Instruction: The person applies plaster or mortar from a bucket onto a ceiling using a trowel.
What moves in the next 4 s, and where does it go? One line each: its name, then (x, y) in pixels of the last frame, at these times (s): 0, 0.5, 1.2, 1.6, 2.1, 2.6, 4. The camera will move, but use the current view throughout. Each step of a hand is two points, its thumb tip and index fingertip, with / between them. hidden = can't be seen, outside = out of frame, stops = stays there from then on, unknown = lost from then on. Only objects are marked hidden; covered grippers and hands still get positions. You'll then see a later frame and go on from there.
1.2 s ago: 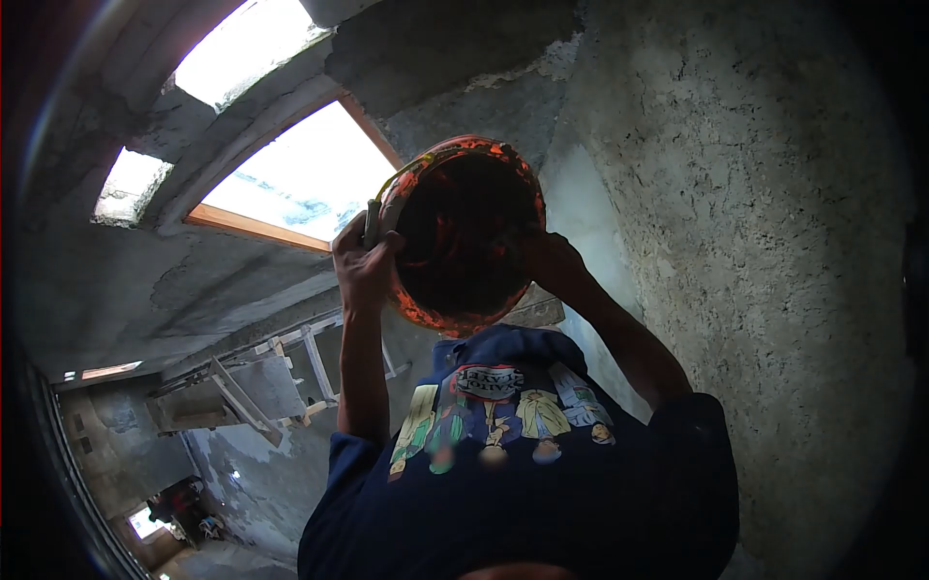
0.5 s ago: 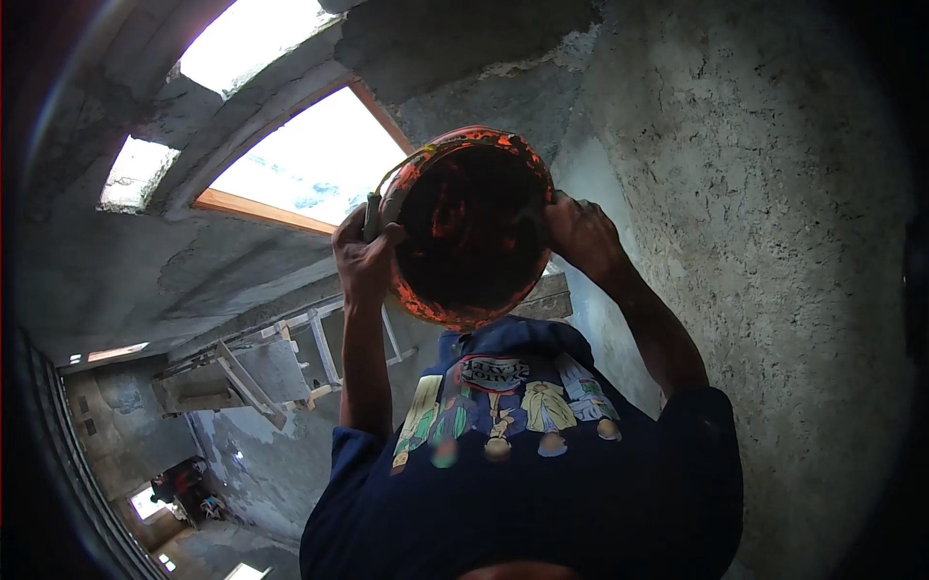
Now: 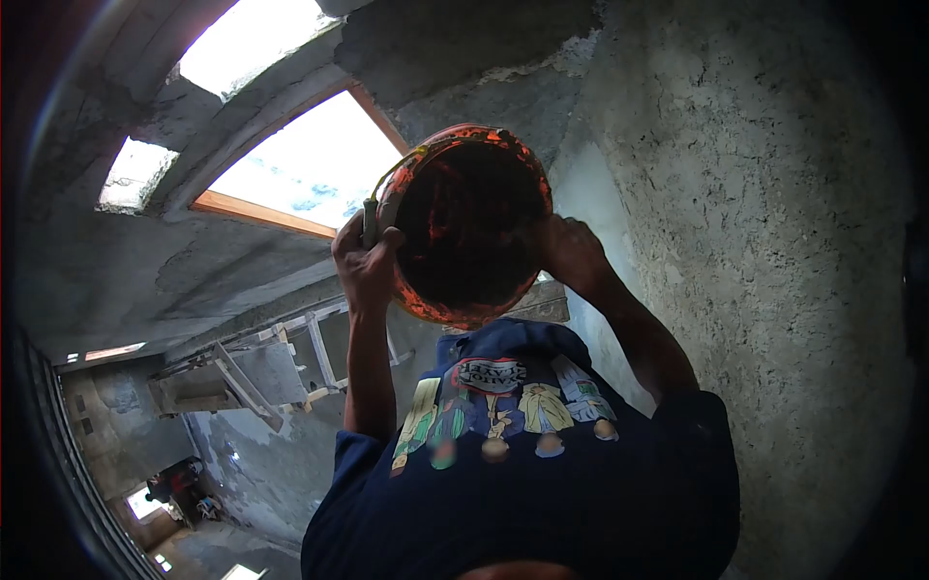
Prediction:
orange mortar bucket: (466, 225) (465, 220) (468, 229) (467, 221) (471, 220) (452, 211) (409, 243)
metal trowel: (511, 238) (507, 236) (515, 235) (476, 261) (458, 271) (471, 238) outside
left hand: (395, 234)/(391, 226) (393, 233)/(389, 225) (413, 237)/(405, 220) (410, 225)/(403, 202) (395, 208)/(394, 193) (369, 211)/(370, 207) (356, 266)/(351, 263)
right hand: (527, 248)/(527, 240) (529, 242)/(528, 235) (540, 241)/(545, 234) (507, 264)/(505, 254) (505, 279)/(507, 270) (526, 271)/(525, 265) (438, 5)/(447, 7)

